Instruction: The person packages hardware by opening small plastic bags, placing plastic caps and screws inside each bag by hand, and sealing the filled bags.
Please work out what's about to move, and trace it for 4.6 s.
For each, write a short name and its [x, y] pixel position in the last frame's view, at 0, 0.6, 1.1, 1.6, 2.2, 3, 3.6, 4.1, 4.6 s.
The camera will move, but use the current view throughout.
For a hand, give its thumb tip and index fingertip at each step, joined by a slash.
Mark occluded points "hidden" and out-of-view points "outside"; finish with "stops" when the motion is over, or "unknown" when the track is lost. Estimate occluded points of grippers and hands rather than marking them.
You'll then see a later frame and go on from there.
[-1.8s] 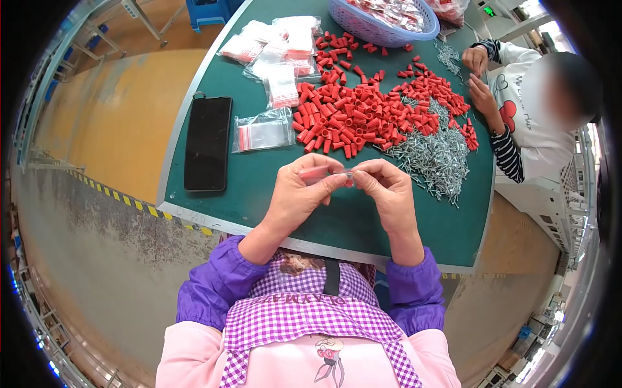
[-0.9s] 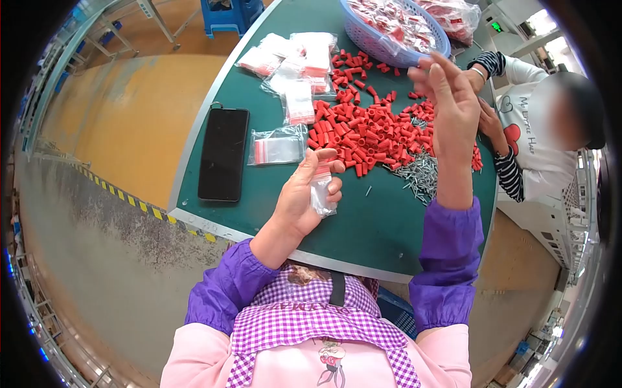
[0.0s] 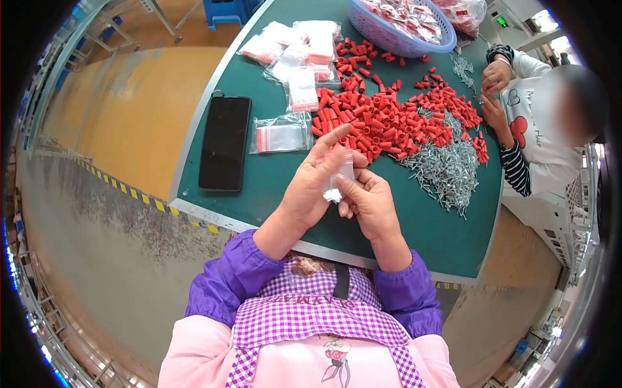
bunch of empty zip bags: [336, 180] [328, 179] [317, 169] [328, 179] [334, 183] [340, 183] [332, 185] [326, 190] [325, 190]
small clear zip bag: hidden [337, 177] [331, 185] [362, 182] [364, 194] [369, 196] [357, 194] [348, 196] [348, 190]
pinch of silver screws: hidden hidden hidden hidden hidden hidden [391, 184] [370, 169] [366, 167]
left hand: [328, 143]/[349, 136] [319, 140]/[333, 140] [310, 135]/[323, 134] [348, 168]/[360, 165] [357, 176]/[364, 177] [367, 183]/[370, 181] [358, 183]/[356, 185] [355, 191]/[348, 187] [353, 189]/[345, 188]
right hand: [341, 175]/[338, 176] [339, 188]/[336, 187] [345, 193]/[347, 201] [368, 188]/[367, 193] [447, 179]/[454, 174] [384, 178]/[393, 160] [390, 194]/[395, 184] [382, 176]/[377, 166] [369, 168]/[371, 165]

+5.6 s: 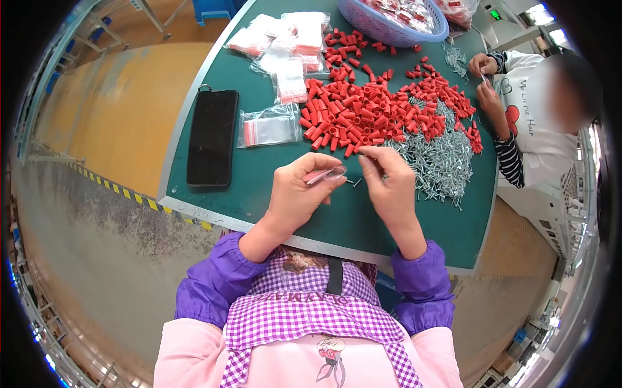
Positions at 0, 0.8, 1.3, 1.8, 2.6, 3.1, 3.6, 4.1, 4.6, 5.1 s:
small clear zip bag: [334, 175] [327, 169] [336, 169] [332, 167] [333, 174] [345, 178] [345, 180] [340, 179] [378, 7] hidden
red plastic cap: [349, 151] [349, 151] [349, 151] [333, 199] hidden hidden [346, 185] [341, 185] [377, 15] hidden
left hand: [342, 181]/[340, 164] [332, 173]/[329, 159] [339, 175]/[337, 163] [336, 170]/[333, 155] [340, 179]/[336, 163] [346, 179]/[347, 174] [340, 170]/[341, 160] [339, 171]/[339, 167] [303, 136]/[318, 134] [297, 133]/[318, 129]
right hand: [363, 160]/[364, 150] [345, 154]/[348, 148] [353, 162]/[351, 156] [332, 204]/[337, 194] [339, 186]/[340, 175] [356, 173]/[351, 166] [357, 172]/[355, 171] [348, 169]/[350, 171] [436, 21]/[425, 17] [322, 158]/[320, 164]

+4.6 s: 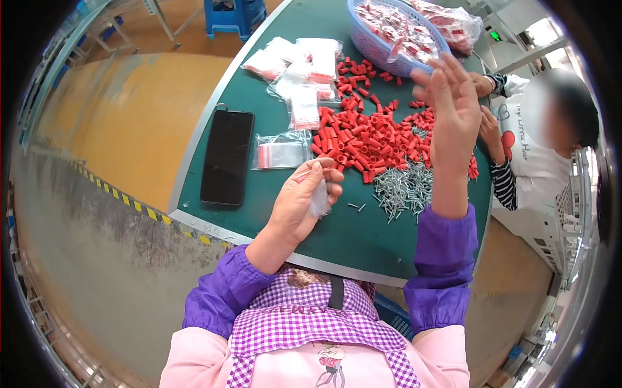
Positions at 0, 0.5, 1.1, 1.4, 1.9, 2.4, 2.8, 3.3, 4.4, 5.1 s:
bunch of empty zip bags: [319, 196] [322, 194] [323, 186] [318, 178] [300, 189] [280, 217] [295, 218] [303, 222] hidden [315, 198]
small clear zip bag: hidden hidden [333, 159] [334, 160] [343, 164] [312, 195] [319, 203] [329, 203] [344, 211] [346, 206]
pinch of silver screws: [357, 207] [357, 207] [357, 207] [357, 207] [357, 207] [357, 207] [357, 207] [353, 205] [374, 208] [373, 197]
left hand: [317, 163]/[330, 161] [311, 160]/[330, 157] [313, 152]/[331, 149] [317, 143]/[334, 139] [309, 150]/[320, 149] [308, 180]/[316, 182] [319, 184]/[328, 184] [323, 186]/[330, 185] [349, 203]/[349, 194] [342, 191]/[347, 184]
right hand: [446, 66]/[436, 61] [333, 184]/[330, 190] [339, 169]/[341, 158] [337, 171]/[335, 165] [348, 173]/[340, 171] [313, 205]/[309, 203] [377, 212]/[378, 209] [359, 213]/[362, 203] [377, 215]/[381, 207] [379, 201]/[383, 199]

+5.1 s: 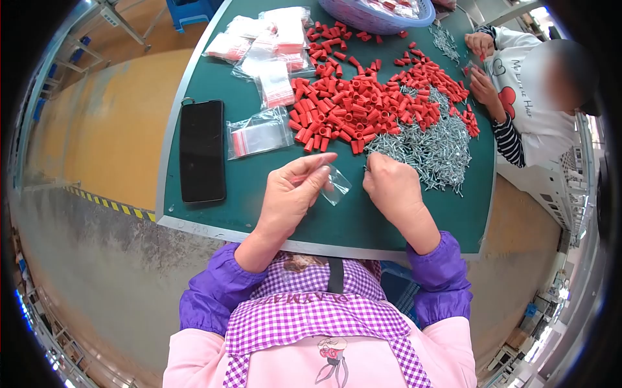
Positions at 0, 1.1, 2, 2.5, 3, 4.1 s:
bunch of empty zip bags: [297, 180] [277, 160] [311, 179] [320, 181] [315, 182] [325, 187]
small clear zip bag: [333, 184] [324, 160] [337, 188] [337, 193] [349, 185] [346, 185]
pinch of silver screws: [366, 168] [309, 213] [364, 176] [368, 175] [354, 181] [355, 184]
left hand: [326, 169]/[332, 159] [306, 142]/[311, 137] [340, 178]/[338, 173] [349, 187]/[342, 174] [344, 181]/[344, 169] [351, 191]/[352, 170]
right hand: [373, 172]/[377, 170] [314, 217]/[318, 210] [364, 178]/[362, 173] [369, 180]/[368, 173] [357, 189]/[354, 183] [363, 192]/[364, 183]

